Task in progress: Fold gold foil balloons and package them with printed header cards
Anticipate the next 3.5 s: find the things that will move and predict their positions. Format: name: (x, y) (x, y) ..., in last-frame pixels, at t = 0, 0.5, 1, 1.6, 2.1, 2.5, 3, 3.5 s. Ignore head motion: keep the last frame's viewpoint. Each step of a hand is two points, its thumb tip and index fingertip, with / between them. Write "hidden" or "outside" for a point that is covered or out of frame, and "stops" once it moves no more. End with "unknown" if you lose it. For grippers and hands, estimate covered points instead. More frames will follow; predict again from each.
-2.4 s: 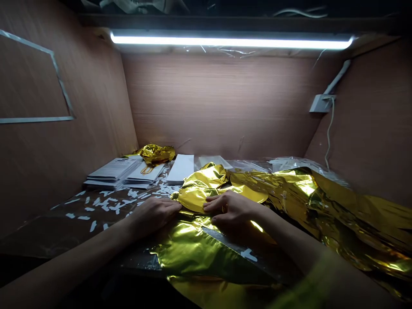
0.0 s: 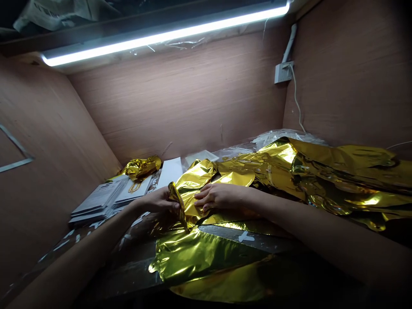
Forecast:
gold foil balloon: (188, 204) (190, 204) (193, 202) (197, 203) (200, 200) (198, 199) (198, 200) (195, 199)
left hand: (181, 208)/(184, 211) (198, 210)/(192, 196) unknown
right hand: (203, 210)/(194, 209) (203, 211)/(200, 202) (204, 210)/(205, 202) (206, 209)/(196, 191) (203, 201)/(200, 179) (203, 195)/(203, 181) (201, 200)/(205, 185) (202, 191)/(193, 180)

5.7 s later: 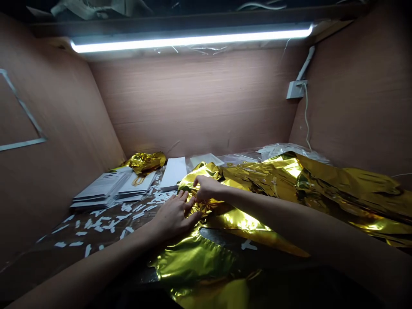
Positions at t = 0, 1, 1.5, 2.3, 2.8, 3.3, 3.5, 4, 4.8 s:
gold foil balloon: (195, 196) (212, 185) (213, 182) (201, 205) (209, 224) (208, 217) (207, 217) (203, 217) (202, 219)
printed header card: hidden (179, 166) (172, 162) (199, 220) (194, 203) (194, 197) (194, 196) (191, 196) (186, 196)
left hand: (201, 214)/(199, 202) (161, 178)/(166, 179) (164, 166)/(160, 163) (197, 213)/(195, 207) (204, 239)/(207, 210) (207, 238)/(203, 196) (210, 241)/(205, 202) (208, 235)/(202, 208) (215, 235)/(200, 213)

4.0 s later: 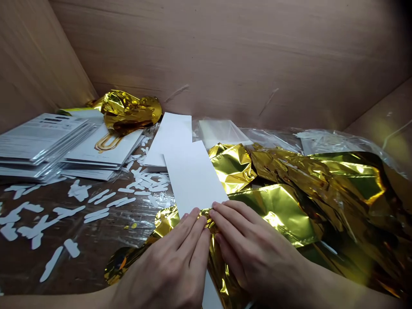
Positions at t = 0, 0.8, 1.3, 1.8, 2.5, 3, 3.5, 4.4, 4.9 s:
gold foil balloon: (218, 253) (216, 259) (217, 260) (219, 263) (218, 263) hidden hidden hidden hidden
printed header card: (197, 197) (189, 198) (190, 199) (190, 198) (201, 207) (218, 265) (214, 260) (211, 177) (212, 192)
left hand: (224, 300)/(216, 231) outside/(210, 236) outside/(211, 231) outside/(216, 237) outside/(210, 238) outside/(236, 296) (209, 284)/(176, 269) (180, 169)/(183, 161) (174, 180)/(174, 184)
right hand: (220, 238)/(206, 223) (214, 234)/(204, 211) (209, 234)/(205, 211) (207, 234)/(206, 207) (214, 196)/(212, 192) (226, 244)/(236, 237) (221, 258)/(210, 207) (239, 183)/(242, 197) (235, 199)/(247, 212)

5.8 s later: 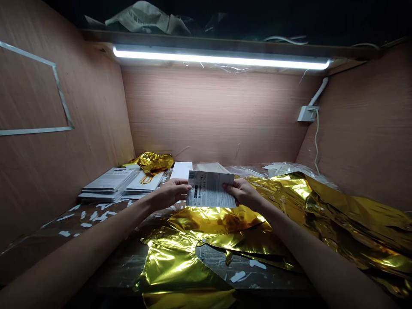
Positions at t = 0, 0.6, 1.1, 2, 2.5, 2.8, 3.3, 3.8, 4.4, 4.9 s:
printed header card: (211, 190) (210, 193) (243, 157) (248, 137) (237, 245) (232, 217) (233, 179) (227, 198) (234, 196) (232, 193)
gold foil balloon: (193, 233) (193, 233) (208, 227) (252, 228) (230, 223) stops
clear plastic bag: hidden hidden hidden hidden hidden hidden (195, 153) (198, 165) (200, 172) (200, 175)
left hand: (193, 190)/(196, 189) (188, 192)/(193, 194) (190, 205)/(199, 203) (238, 206)/(231, 188) (213, 175)/(211, 176) (201, 171)/(197, 168) (195, 156)/(195, 156) (198, 176)/(199, 173) (206, 188)/(212, 187) (207, 191)/(212, 185)
right hand: (222, 188)/(229, 196) (221, 190)/(228, 198) (250, 159)/(252, 172) (258, 142)/(258, 155) (250, 225)/(259, 232) (245, 202)/(250, 209) (243, 182)/(245, 190) (236, 192)/(241, 205) (247, 191)/(252, 203) (245, 188)/(250, 200)

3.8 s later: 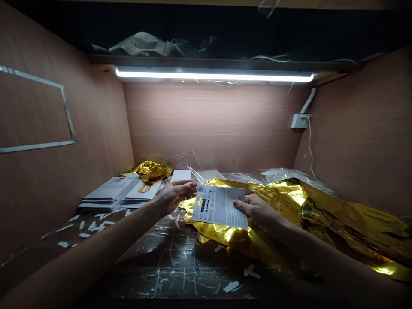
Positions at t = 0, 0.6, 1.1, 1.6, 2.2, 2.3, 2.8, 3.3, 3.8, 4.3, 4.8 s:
printed header card: (220, 206) (227, 204) (225, 201) (225, 197) (222, 200) (222, 202) (226, 205) (207, 204) (202, 197) (195, 194) (202, 196)
clear plastic bag: (193, 173) (194, 181) (195, 183) (199, 180) (194, 178) (194, 178) (197, 178) (177, 176) (194, 189) (194, 192) (202, 196)
left hand: (193, 184)/(194, 182) (200, 196)/(206, 196) (201, 199)/(206, 194) (196, 196)/(204, 192) (200, 200)/(204, 191) (201, 201)/(203, 192) (198, 198)/(205, 197) (193, 192)/(195, 188) (189, 187)/(192, 184) (193, 190)/(196, 190) (181, 177)/(186, 178)
right hand: (228, 200)/(235, 212) (239, 199)/(245, 211) (238, 196)/(243, 207) (238, 193)/(241, 203) (235, 197)/(240, 212) (231, 201)/(235, 213) (232, 208)/(236, 217) (217, 220)/(216, 233) (213, 210)/(212, 226) (207, 207)/(205, 222) (214, 211)/(216, 226)

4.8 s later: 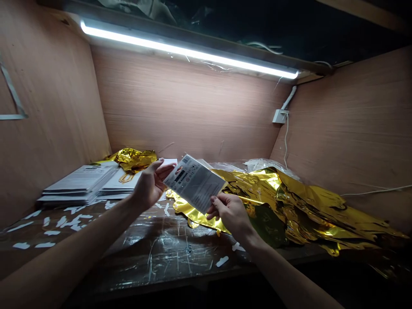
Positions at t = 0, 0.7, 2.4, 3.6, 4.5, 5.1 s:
printed header card: (194, 184) (196, 198) (178, 186) (192, 190) (195, 217) (197, 214)
clear plastic bag: (194, 184) (196, 198) (179, 188) (193, 192) (197, 222) (196, 220)
thin white straw: hidden hidden (234, 152) (224, 190) hidden hidden
left hand: (171, 165)/(177, 167) (177, 178)/(176, 175) (177, 183)/(177, 180) (190, 190)/(191, 188) (192, 207)/(191, 185) (196, 219)/(197, 218)
right hand: (207, 197)/(208, 211) (213, 207)/(215, 223) (239, 155)/(237, 155) (233, 196)/(228, 196) (217, 223)/(209, 222) (193, 250)/(189, 252)

